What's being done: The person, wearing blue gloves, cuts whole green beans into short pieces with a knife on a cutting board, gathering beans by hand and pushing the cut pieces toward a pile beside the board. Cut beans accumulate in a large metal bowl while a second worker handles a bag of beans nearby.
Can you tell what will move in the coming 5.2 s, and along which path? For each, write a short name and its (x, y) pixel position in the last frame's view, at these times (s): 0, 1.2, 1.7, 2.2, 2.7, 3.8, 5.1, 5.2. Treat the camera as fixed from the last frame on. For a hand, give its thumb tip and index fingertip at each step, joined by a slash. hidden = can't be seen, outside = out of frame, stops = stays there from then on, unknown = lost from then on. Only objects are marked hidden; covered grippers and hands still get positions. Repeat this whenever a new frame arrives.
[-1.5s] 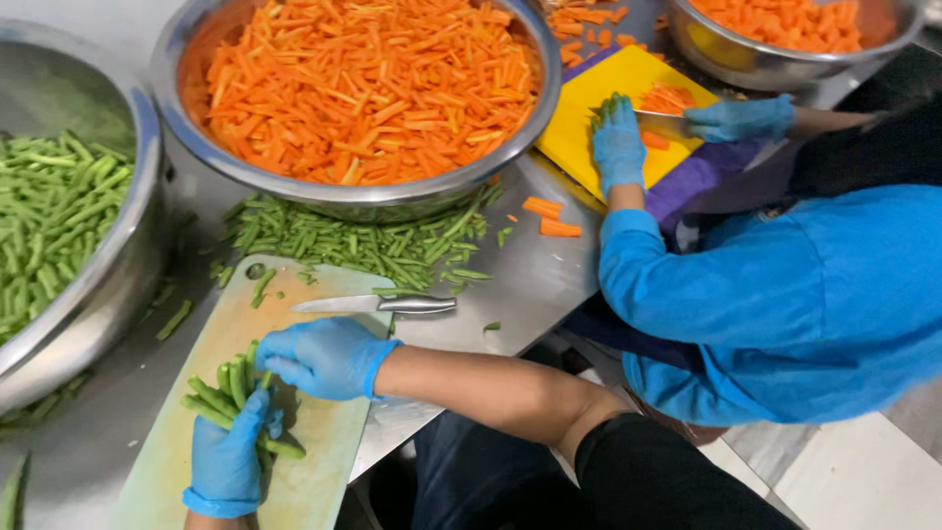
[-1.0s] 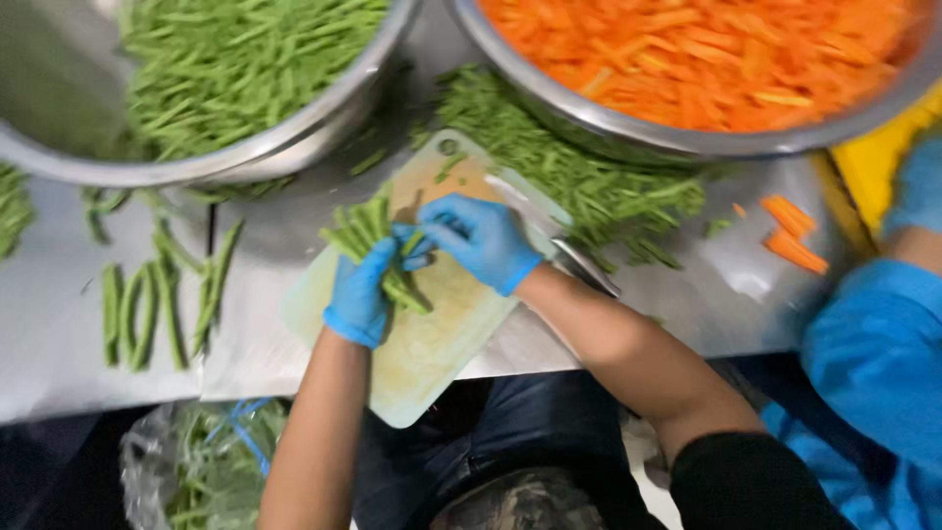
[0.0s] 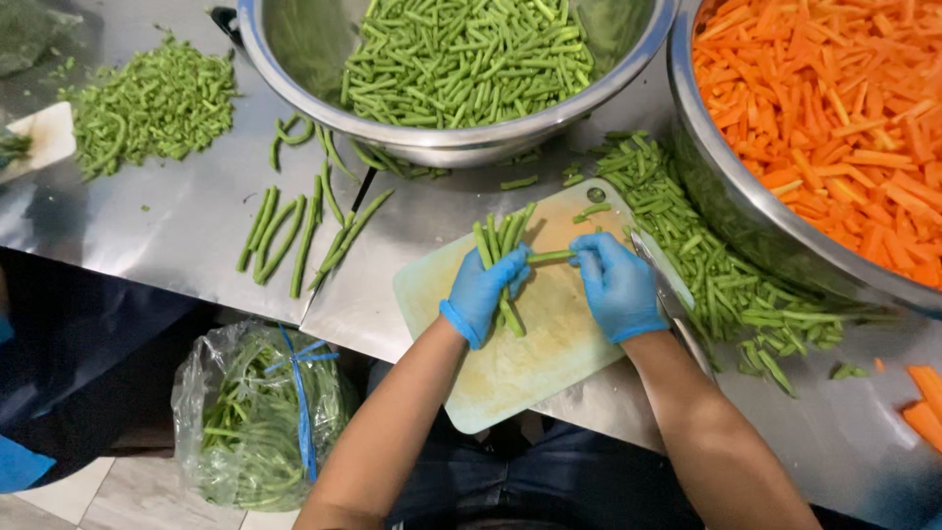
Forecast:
steel kitchen knife: (670, 302) (581, 274) (603, 314) (642, 309) (642, 309) (687, 302) (609, 315) (606, 311)
first bunch of green beans: (503, 265) (544, 270) (545, 271) (526, 264) (515, 250) (535, 297) stops
single green bean: (552, 258) (562, 272) (562, 272) (584, 267) hidden hidden hidden hidden
left hand: (520, 255)/(525, 250) (550, 276)/(541, 256) (551, 270)/(543, 254) (548, 259)/(549, 247) (540, 249)/(544, 231) (544, 345)/(523, 255) (555, 327)/(557, 273) (556, 327)/(555, 273)
right hand: (582, 252)/(578, 246) (594, 285)/(604, 277) (629, 321)/(637, 312) (603, 264)/(593, 263) outside/(939, 297) (704, 335)/(712, 312) (612, 334)/(623, 331) (607, 328)/(616, 324)

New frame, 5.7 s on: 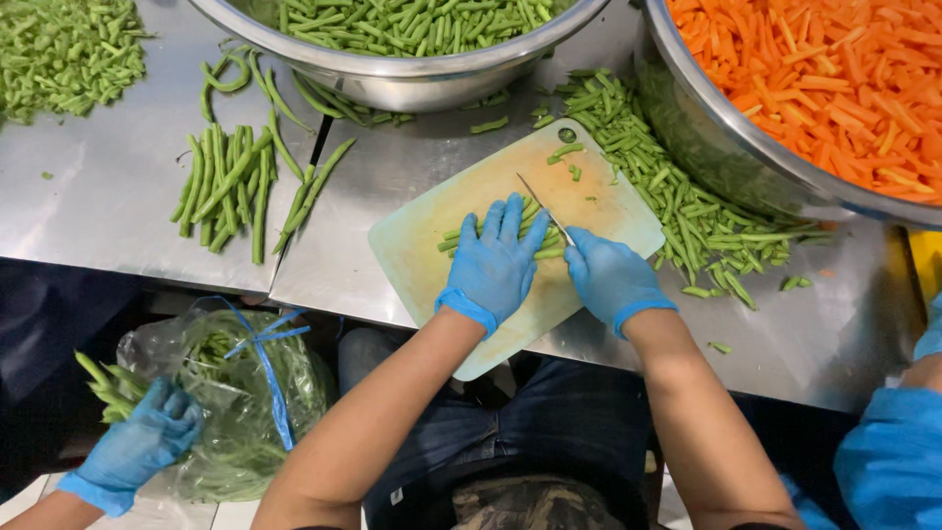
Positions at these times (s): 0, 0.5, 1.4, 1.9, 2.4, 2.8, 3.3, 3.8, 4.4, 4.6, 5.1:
steel kitchen knife: (565, 236) (578, 248) (566, 250) (567, 250) (560, 246) (558, 242) (571, 251) (574, 248) (542, 274) stops
left hand: (530, 267)/(536, 211) (533, 268)/(517, 227) (534, 250)/(529, 226) (539, 271)/(520, 205) (550, 274)/(514, 201) (558, 267)/(522, 190) (546, 262)/(525, 204) (539, 259)/(506, 189) (524, 274)/(487, 209) (524, 275)/(492, 227) (528, 284)/(500, 240)
right hand: (572, 251)/(570, 233) (580, 264)/(582, 233) (573, 275)/(571, 239) (570, 269)/(568, 238) (563, 267)/(561, 234) (563, 262)/(561, 227) (575, 272)/(574, 237) (576, 267)/(584, 231) (547, 305)/(558, 299) (551, 309)/(561, 302) (549, 303)/(566, 303)

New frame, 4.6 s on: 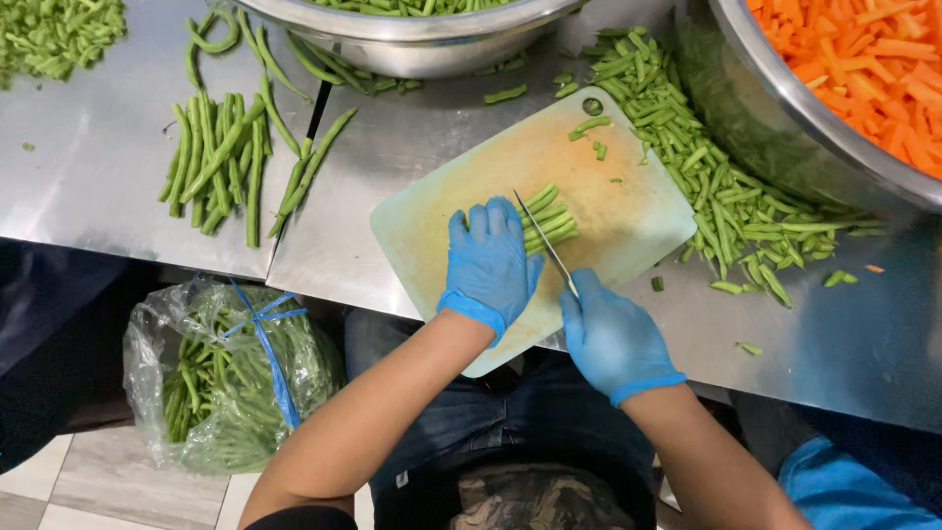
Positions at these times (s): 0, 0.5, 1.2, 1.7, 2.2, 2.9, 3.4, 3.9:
steel kitchen knife: (559, 264) (558, 259) (607, 264) (678, 241) stops
first bunch of green beans: (518, 228) (522, 236) (515, 233) (498, 246) (495, 243) (491, 247) stops
handful of cut green bean pieces: hidden (551, 216) (551, 216) (551, 216) (551, 216) (572, 243) hidden hidden
left hand: (539, 259)/(506, 206) (542, 269)/(514, 221) (540, 266)/(500, 196) (523, 280)/(481, 201) (526, 282)/(475, 195) (521, 279)/(478, 200) (447, 250)/(451, 215) (493, 277)/(464, 199)
right hand: (566, 299)/(579, 291) (565, 292)/(584, 292) (620, 302)/(634, 290) (673, 304)/(666, 292) (599, 237)/(604, 226) (563, 253)/(564, 229) unknown

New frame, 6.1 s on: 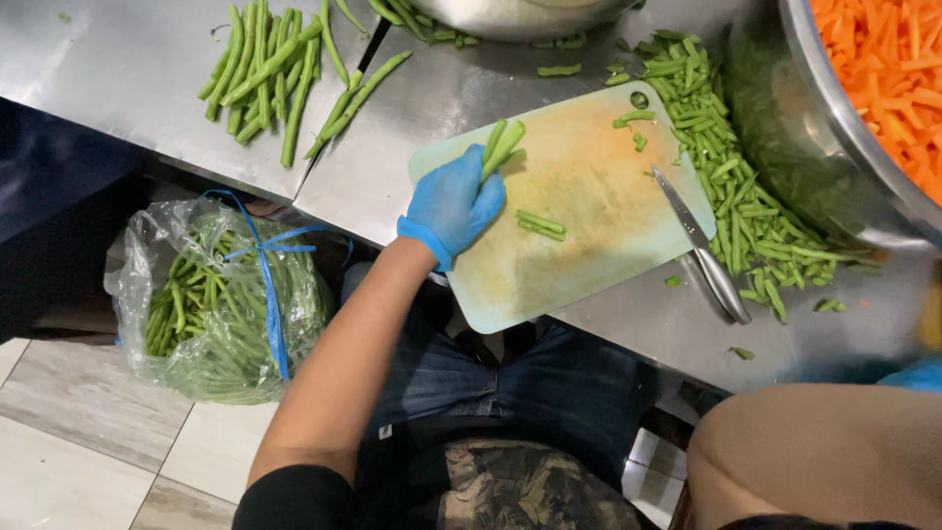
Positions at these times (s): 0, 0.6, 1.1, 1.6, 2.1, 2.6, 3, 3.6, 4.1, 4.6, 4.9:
steel kitchen knife: (701, 244) (701, 244) (701, 244) (701, 244) (699, 238) (658, 272) (616, 271) (606, 244) (612, 278) (580, 294) (577, 290)
first bunch of green beans: (489, 162) (481, 167) (474, 158) (493, 163) (520, 170) (555, 250) (555, 251) (557, 250) (557, 247) (548, 251) (551, 252)
left hand: (498, 179)/(488, 165) (495, 179)/(482, 163) (481, 172)/(487, 143) (498, 183)/(496, 142) (521, 187)/(525, 149) (550, 274)/(552, 194) (554, 274)/(542, 230) (556, 277)/(550, 240) (558, 273)/(552, 242) (548, 281)/(543, 238) (549, 277)/(545, 244)

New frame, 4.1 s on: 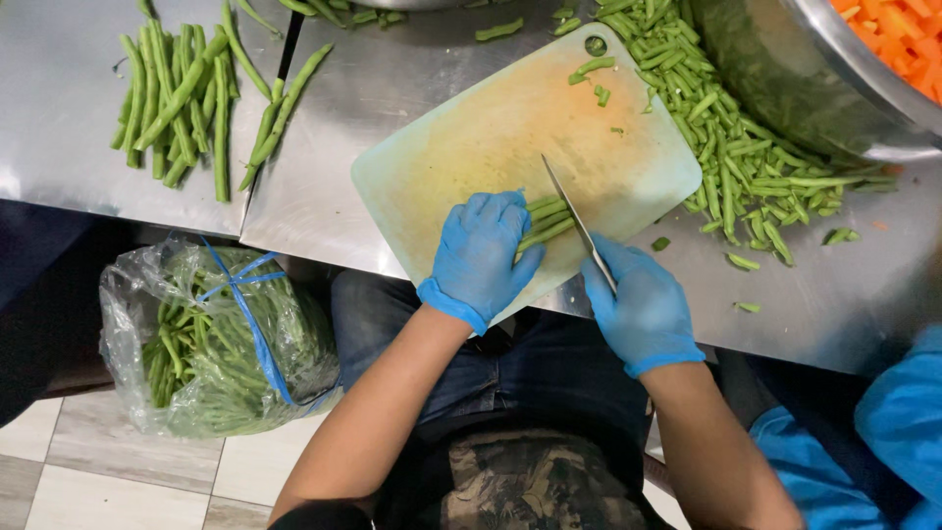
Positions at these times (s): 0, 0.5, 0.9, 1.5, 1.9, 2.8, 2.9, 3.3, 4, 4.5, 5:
steel kitchen knife: (592, 250) (560, 274) (557, 268) (559, 274) (636, 218) (571, 228) (579, 230) (635, 227) (751, 320) (755, 360) (704, 310)
first bunch of green beans: (530, 225) (520, 232) (524, 232) (515, 203) (528, 203) (558, 167) (560, 172) (549, 28) hidden hidden hidden
left hand: (536, 252)/(523, 221) (527, 263)/(511, 219) (527, 258)/(516, 224) (493, 188)/(485, 175) (538, 201)/(517, 166) (539, 174)/(540, 159) (544, 177)/(544, 162) (519, 49)/outside (570, 224)/(568, 201) (664, 228)/(657, 228) outside
right hand: (588, 269)/(593, 238) (567, 302)/(575, 294) (563, 299)/(579, 289) (562, 298)/(577, 292) (603, 243)/(633, 238) (564, 242)/(589, 244) (575, 240)/(596, 239) (621, 231)/(642, 232) (716, 282)/(713, 293) (734, 293)/(733, 299) (706, 275)/(716, 269)

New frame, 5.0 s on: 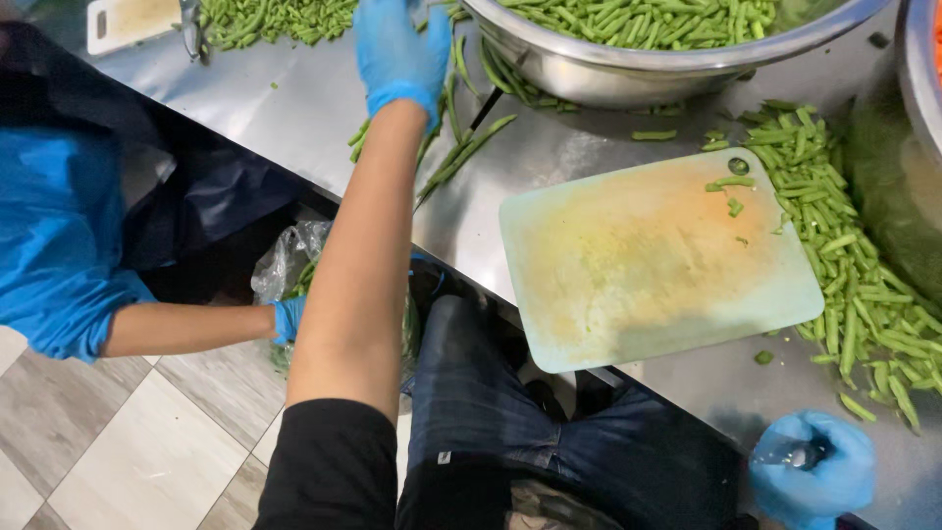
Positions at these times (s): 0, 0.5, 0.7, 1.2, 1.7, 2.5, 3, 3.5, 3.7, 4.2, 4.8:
steel kitchen knife: (802, 455) (784, 440) (772, 433) (759, 423) (677, 314) (767, 248) (715, 259) (709, 259) (708, 260) (678, 266) (746, 236)
second bunch of green beans: (407, 123) (411, 118) (406, 99) (647, 239) (633, 264) (622, 261) (620, 263) (625, 264) (616, 257) (611, 258) (636, 260)
left hand: (450, 35)/(404, 19) (412, 133)/(402, 111) (419, 114)/(399, 89) (639, 262)/(643, 231) (616, 312)/(600, 199) (612, 325)/(625, 245) (591, 322)/(592, 279) (615, 319)/(604, 254) (596, 321)/(586, 224) (604, 315)/(588, 241) (622, 287)/(616, 267)
right hand: (812, 425)/(825, 421) (781, 412)/(794, 407) (776, 404)/(789, 398) (758, 416)/(778, 402) (669, 331)/(711, 273) (732, 270)/(728, 264) (696, 281)/(708, 266) (695, 283)/(708, 276) (690, 286)/(703, 276) (671, 281)/(685, 276) (729, 253)/(725, 258)

